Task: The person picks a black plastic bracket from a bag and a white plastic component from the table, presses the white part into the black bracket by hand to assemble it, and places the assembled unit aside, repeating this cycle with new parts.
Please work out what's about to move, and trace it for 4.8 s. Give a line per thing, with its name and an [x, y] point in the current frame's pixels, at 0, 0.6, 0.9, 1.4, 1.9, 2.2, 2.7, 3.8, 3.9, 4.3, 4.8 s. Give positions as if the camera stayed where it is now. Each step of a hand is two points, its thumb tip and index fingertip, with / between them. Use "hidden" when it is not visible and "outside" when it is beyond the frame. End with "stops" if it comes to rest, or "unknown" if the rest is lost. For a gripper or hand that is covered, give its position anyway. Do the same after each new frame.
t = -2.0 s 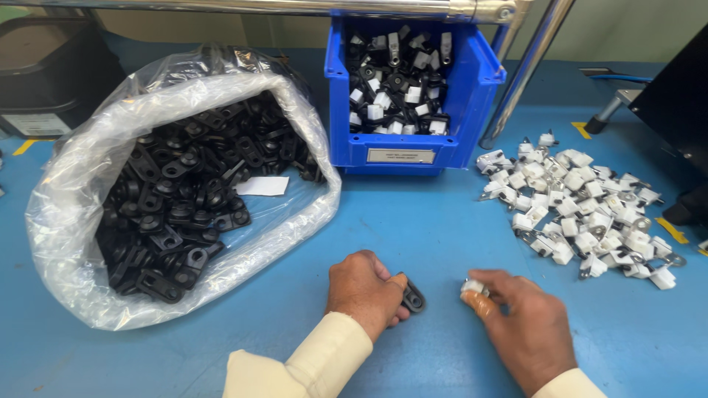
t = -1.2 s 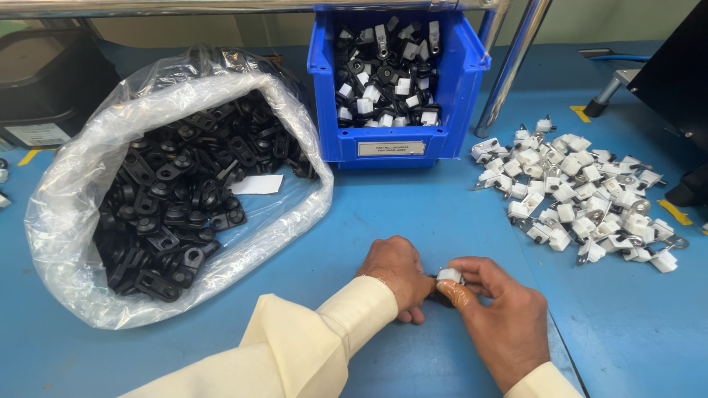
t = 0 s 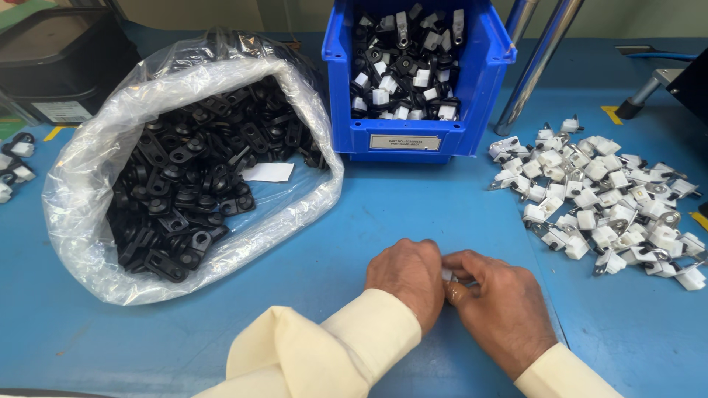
black plastic bracket: hidden [461, 279] [459, 282] [459, 279] [460, 280] [448, 278] [429, 259] [411, 262] [407, 256] [390, 243] [402, 241]
white plastic component with metal tab: [447, 274] [456, 260] [459, 261] [460, 262] [461, 269] [448, 265] [435, 250] [415, 255] [410, 250] [386, 235] [404, 236]
left hand: [430, 279]/[426, 273] [443, 280]/[440, 285] [452, 267]/[450, 282] [464, 278]/[442, 271] [458, 282]/[455, 266] [444, 286]/[441, 264] [452, 269]/[431, 251] [424, 272]/[412, 248] [418, 266]/[405, 243] [395, 248]/[380, 223] [410, 247]/[396, 226]
right hand: [443, 283]/[447, 256] [460, 269]/[453, 252] [461, 263]/[454, 250] [458, 257]/[458, 252] [455, 254]/[461, 261] [446, 250]/[448, 260] [434, 242]/[442, 246] [421, 244]/[421, 257] [421, 243]/[418, 253] [418, 249]/[413, 234] [426, 229]/[421, 243]

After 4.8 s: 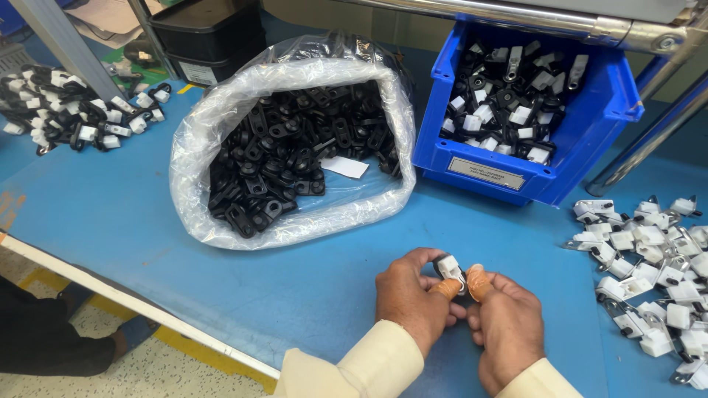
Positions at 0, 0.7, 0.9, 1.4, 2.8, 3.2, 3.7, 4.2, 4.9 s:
black plastic bracket: [446, 272] [441, 279] [441, 286] [454, 290] [450, 284] [445, 296] [441, 302] [428, 306] [437, 302]
white plastic component with metal tab: [449, 268] [439, 270] [444, 287] [458, 291] [452, 283] [448, 296] [443, 301] [429, 304] [437, 300]
left hand: [453, 281]/[444, 255] [450, 283]/[434, 263] [457, 297]/[442, 279] [456, 297]/[451, 290] [447, 297]/[444, 296] [445, 311]/[438, 302] [443, 316]/[436, 315] [430, 309]/[427, 316] [431, 307]/[430, 315]
right hand: [475, 268]/[465, 281] [479, 272]/[463, 288] [467, 287]/[460, 294] [493, 265]/[474, 278] [473, 275]/[461, 293] [473, 287]/[462, 300] [463, 304]/[452, 313] [438, 348]/[443, 317] [464, 319]/[447, 318]

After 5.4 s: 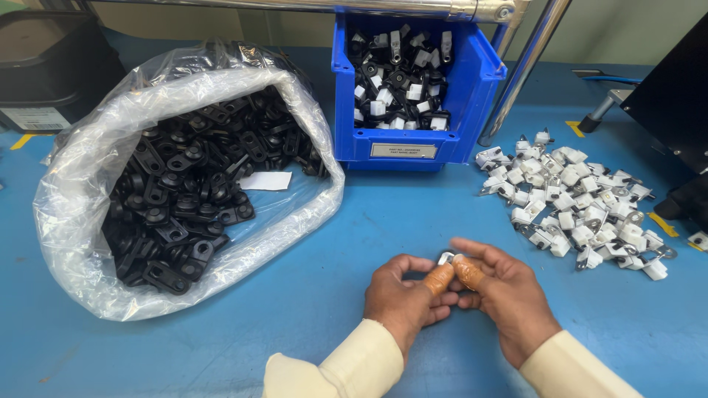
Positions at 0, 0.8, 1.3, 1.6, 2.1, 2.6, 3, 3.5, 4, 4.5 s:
black plastic bracket: [446, 259] [422, 263] [423, 109] hidden hidden hidden hidden hidden hidden hidden
white plastic component with metal tab: [446, 260] [425, 258] [418, 105] hidden hidden hidden hidden hidden hidden hidden
black plastic bracket: hidden hidden hidden hidden hidden [335, 207] [371, 245] [380, 260] [445, 261] [466, 274]
white plastic component with metal tab: hidden hidden hidden hidden [518, 209] [521, 210] [526, 216] [481, 238] [469, 252] [470, 260]
left hand: [444, 271]/[436, 268] [411, 270]/[417, 253] [385, 281]/[375, 265] [362, 274]/[364, 265] [249, 205]/[256, 195] [333, 201]/[335, 191] [361, 246]/[368, 225] [376, 246]/[362, 240] [435, 248]/[422, 255] [456, 271]/[445, 267]
right hand: [464, 264]/[452, 254] [450, 247]/[435, 254] [444, 122]/[436, 124] [461, 227]/[458, 219] [501, 257]/[502, 248] [522, 221]/[519, 203] [518, 224]/[532, 204] [480, 250]/[487, 224] [470, 263]/[471, 247] [467, 265]/[473, 248]

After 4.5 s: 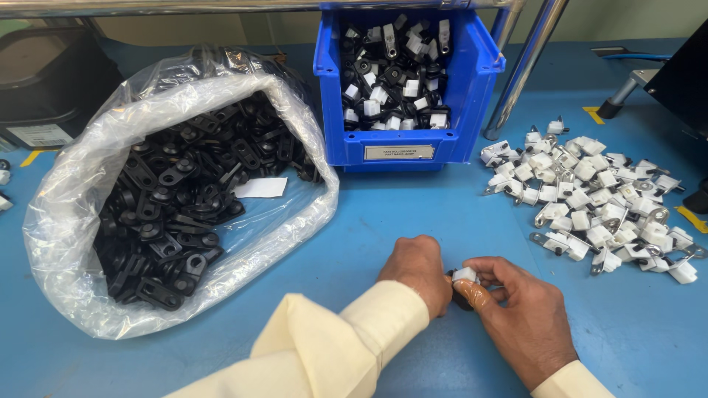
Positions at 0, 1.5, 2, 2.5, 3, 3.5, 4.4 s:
black plastic bracket: [459, 293] [453, 281] [462, 285] [461, 288] [458, 286] [450, 272] [446, 274]
left hand: [447, 290]/[436, 285] [445, 282]/[435, 281] [455, 284]/[446, 292] [455, 270]/[447, 288] [455, 294]/[450, 271] [460, 282]/[442, 287] [462, 286]/[446, 287]
right hand: [460, 283]/[467, 263] [454, 278]/[453, 254] [465, 267]/[458, 255] [463, 268]/[459, 251] [457, 262]/[454, 268] [465, 263]/[458, 264] [451, 262]/[457, 263]

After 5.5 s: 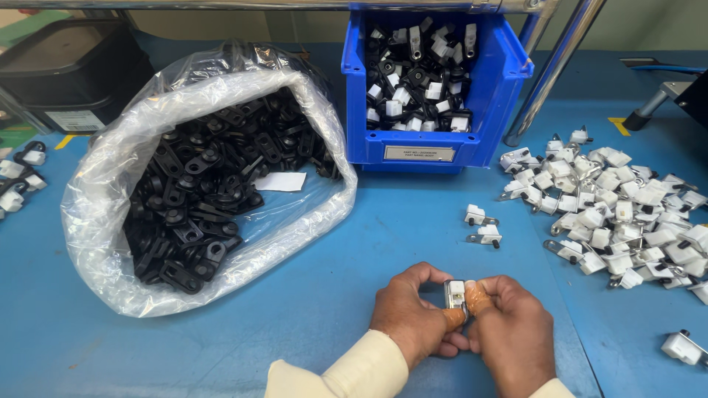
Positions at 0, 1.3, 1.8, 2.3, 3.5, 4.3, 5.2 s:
black plastic bracket: [454, 301] [453, 289] [456, 288] [460, 285] [473, 304] [472, 285] [469, 302]
white plastic component with metal tab: [455, 293] [455, 283] [453, 281] [454, 279] [476, 304] hidden [470, 299]
left hand: [461, 312]/[448, 284] [461, 320]/[446, 293] [460, 328]/[440, 300] [461, 325]/[436, 302] [450, 337]/[440, 334] [442, 314]/[436, 323] [425, 310]/[426, 325]
right hand: [473, 292]/[472, 300] [474, 310]/[466, 324] [483, 314]/[470, 320] [489, 315]/[466, 322] [487, 302]/[472, 313] [462, 314]/[454, 316] [448, 332]/[445, 299]

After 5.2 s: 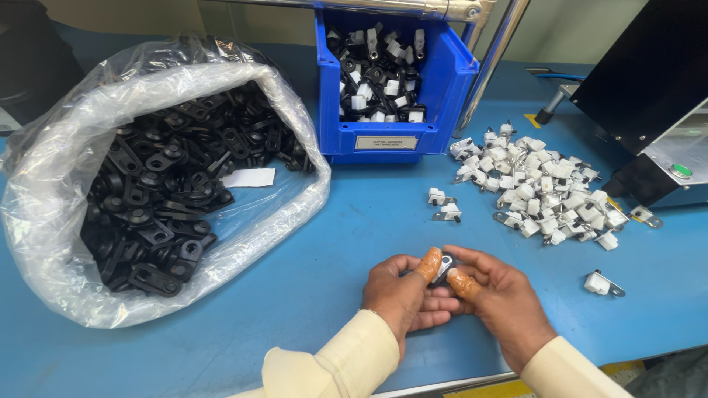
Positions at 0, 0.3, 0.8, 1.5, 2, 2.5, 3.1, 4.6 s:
black plastic bracket: [442, 270] [437, 271] [438, 268] [436, 294] [383, 46] stops
white plastic component with metal tab: [444, 266] [436, 264] [440, 266] [436, 286] [385, 40] stops
black plastic bracket: hidden hidden hidden hidden hidden hidden [230, 169] [376, 237]
white plastic component with metal tab: [437, 197] [437, 197] [437, 197] [437, 197] [437, 197] [445, 208] [466, 224] [437, 260]
white plastic component with metal tab: [450, 211] [450, 211] [450, 211] [450, 211] [450, 211] [462, 214] [469, 221] [469, 221]
left hand: [437, 255]/[434, 271] [437, 285]/[427, 263] [454, 268]/[446, 256] [463, 283]/[446, 258] [462, 274]/[449, 268] [292, 190]/[285, 179] [244, 178]/[232, 161] [370, 230]/[361, 232]
right hand: [454, 273]/[443, 251] [458, 273]/[446, 267] [474, 252]/[462, 255] [469, 249]/[462, 255] [495, 193]/[492, 175] [477, 211]/[476, 182] [490, 220]/[486, 210] [441, 246]/[446, 223]

